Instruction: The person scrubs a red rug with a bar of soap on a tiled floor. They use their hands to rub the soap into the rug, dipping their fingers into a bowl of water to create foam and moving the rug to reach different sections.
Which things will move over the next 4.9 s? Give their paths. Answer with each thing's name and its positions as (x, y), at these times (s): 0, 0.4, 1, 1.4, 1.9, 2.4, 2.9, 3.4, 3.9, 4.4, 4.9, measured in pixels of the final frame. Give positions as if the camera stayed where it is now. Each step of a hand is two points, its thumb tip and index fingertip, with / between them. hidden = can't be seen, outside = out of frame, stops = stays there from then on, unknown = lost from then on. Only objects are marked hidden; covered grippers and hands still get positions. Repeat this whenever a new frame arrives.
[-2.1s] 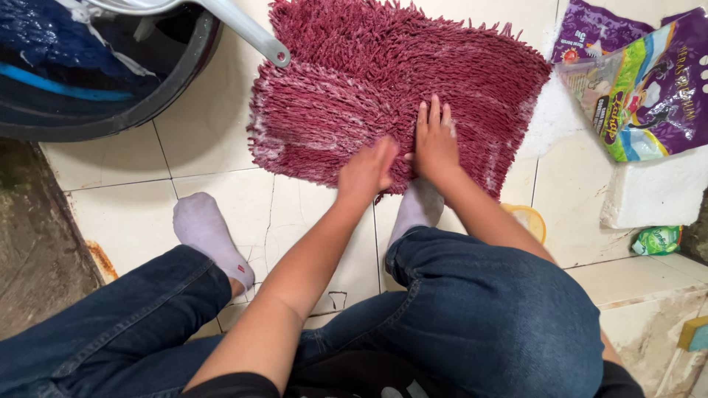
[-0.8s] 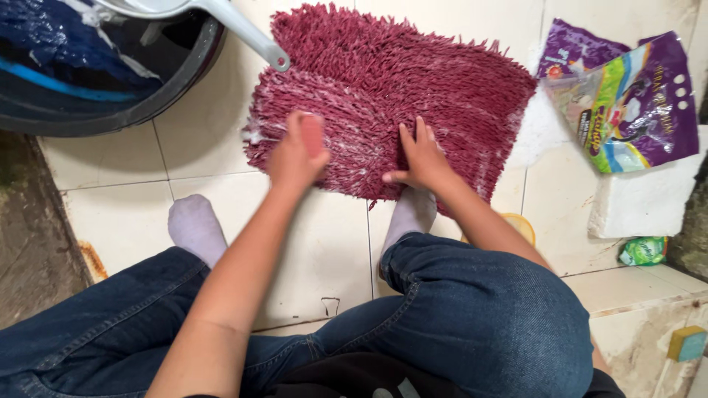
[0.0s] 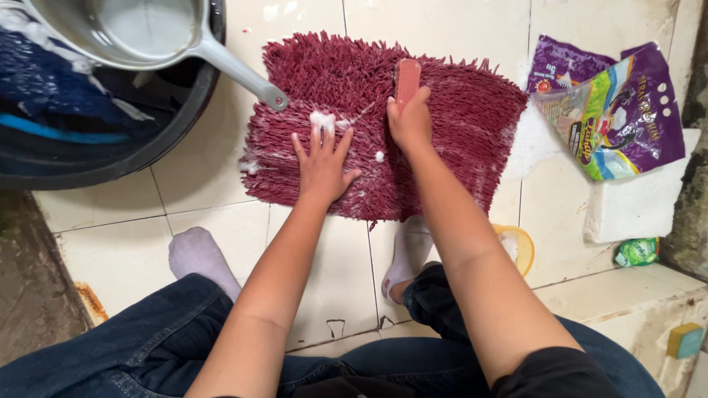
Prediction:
pink soap bar scrubber: (408, 81) (443, 77) (327, 29) (297, 104) (297, 116) (304, 111) (309, 89) (366, 46) (422, 38) (415, 53) (354, 73)
left hand: (359, 172)/(347, 127) (366, 167)/(358, 129) (335, 173)/(334, 146) (335, 172)/(331, 152) (336, 170)/(331, 152) (336, 169)/(329, 150) (335, 172)/(329, 151) (335, 172)/(330, 148) (332, 172)/(327, 148) (331, 173)/(325, 150) (313, 82)/(297, 62)
right hand: (393, 99)/(422, 90) (428, 94)/(457, 77) (324, 34)/(322, 0) (301, 111)/(294, 110) (307, 112)/(297, 121) (320, 129)/(293, 114) (317, 111)/(299, 90) (364, 67)/(357, 32) (419, 56)/(428, 23) (420, 69)/(414, 46) (361, 92)/(369, 49)

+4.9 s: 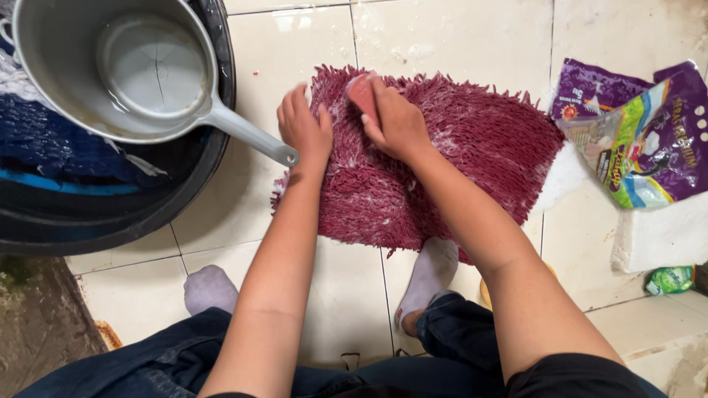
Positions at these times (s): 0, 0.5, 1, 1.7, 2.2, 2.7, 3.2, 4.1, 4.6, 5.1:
red shaggy rug: (416, 161) (411, 150) stops
pink soap bar scrubber: (363, 96) (383, 70) (306, 150) (338, 63) (327, 99) (316, 112) (306, 126) (347, 112) (435, 50) (363, 51)
left hand: (323, 106)/(306, 87) (309, 80)/(303, 65) (341, 197)/(336, 180) (347, 199)/(346, 169) (347, 200)/(345, 169) (346, 196)/(344, 165) (345, 196)/(343, 167) (344, 191)/(341, 161) stops
right hand: (371, 115)/(378, 73) (386, 89)/(400, 48) (308, 170)/(295, 155) (336, 67)/(349, 69) (327, 109)/(327, 116) (318, 120)/(324, 129) (301, 126)/(315, 144) (351, 104)/(345, 125) (432, 68)/(436, 35) (366, 57)/(373, 50)

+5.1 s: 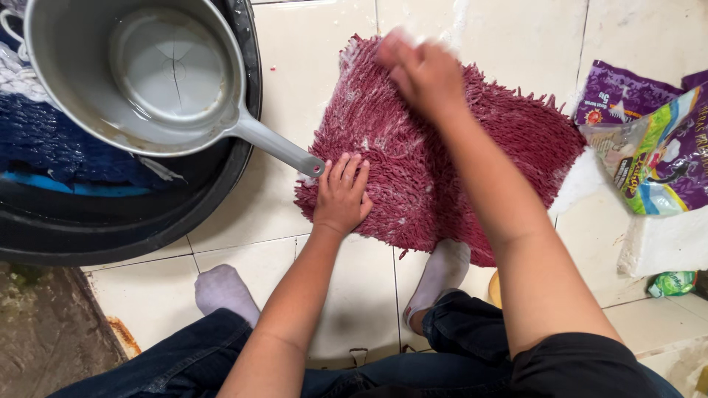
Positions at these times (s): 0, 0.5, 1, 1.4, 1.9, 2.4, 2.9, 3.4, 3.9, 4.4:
red shaggy rug: (431, 155) (433, 154) (410, 184) (410, 184) (410, 184) (410, 184) (410, 184) (410, 184) (410, 184) (426, 183)
pink soap bar scrubber: (393, 51) (342, 103) (378, 148) (393, 125) (363, 139) (335, 145) (281, 198) (290, 197) (341, 170) (448, 149)
left hand: (363, 192)/(364, 162) (332, 196)/(317, 166) (318, 206)/(298, 175) (317, 206)/(296, 174) (316, 208)/(295, 175) (309, 206)/(290, 173) (284, 211)/(262, 175) (286, 209)/(264, 173) (284, 202)/(267, 171) (369, 199)/(366, 163)
right hand: (396, 58)/(403, 49) (349, 128)/(356, 72) (363, 147)/(376, 126) (378, 137)/(387, 116) (357, 150)/(358, 129) (340, 162)/(350, 153) (290, 208)/(285, 186) (298, 210)/(306, 190) (331, 167)/(332, 165) (469, 184)/(476, 158)

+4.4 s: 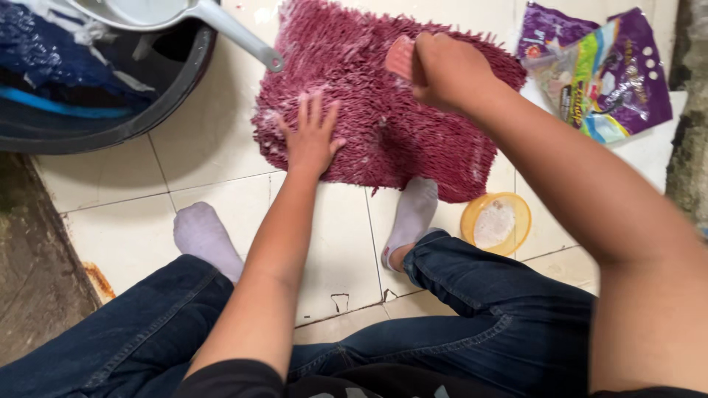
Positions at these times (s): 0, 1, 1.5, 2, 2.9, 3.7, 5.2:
red shaggy rug: (387, 102) (328, 125) stops
pink soap bar scrubber: (402, 59) (317, 119) (345, 75) (453, 52) (401, 45) (403, 44) (451, 94)
left hand: (340, 142)/(335, 105) (304, 153)/(293, 126) (303, 158)/(294, 130) stops
right hand: (423, 91)/(426, 66) (321, 134)/(308, 111) (347, 97)/(350, 93) (437, 55)/(446, 34) (397, 38)/(384, 66) (397, 48)/(385, 63) (443, 110)/(455, 82)

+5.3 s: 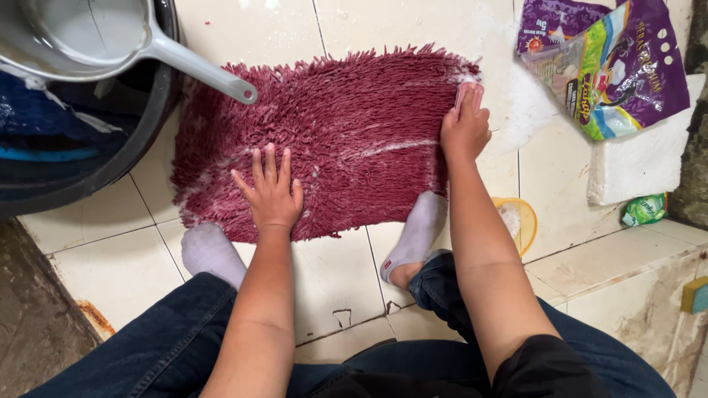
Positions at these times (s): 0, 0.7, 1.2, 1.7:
red shaggy rug: (321, 146) (321, 146) (321, 146) (325, 112)
pink soap bar scrubber: (469, 99) (419, 114) (400, 133) (402, 52)
left hand: (295, 181)/(285, 151) (295, 181)/(286, 150) (299, 180)/(289, 150) (310, 148)/(293, 117)
right hand: (453, 113)/(470, 86) (411, 131)/(418, 101) (390, 142)/(414, 115) (389, 73)/(406, 38)

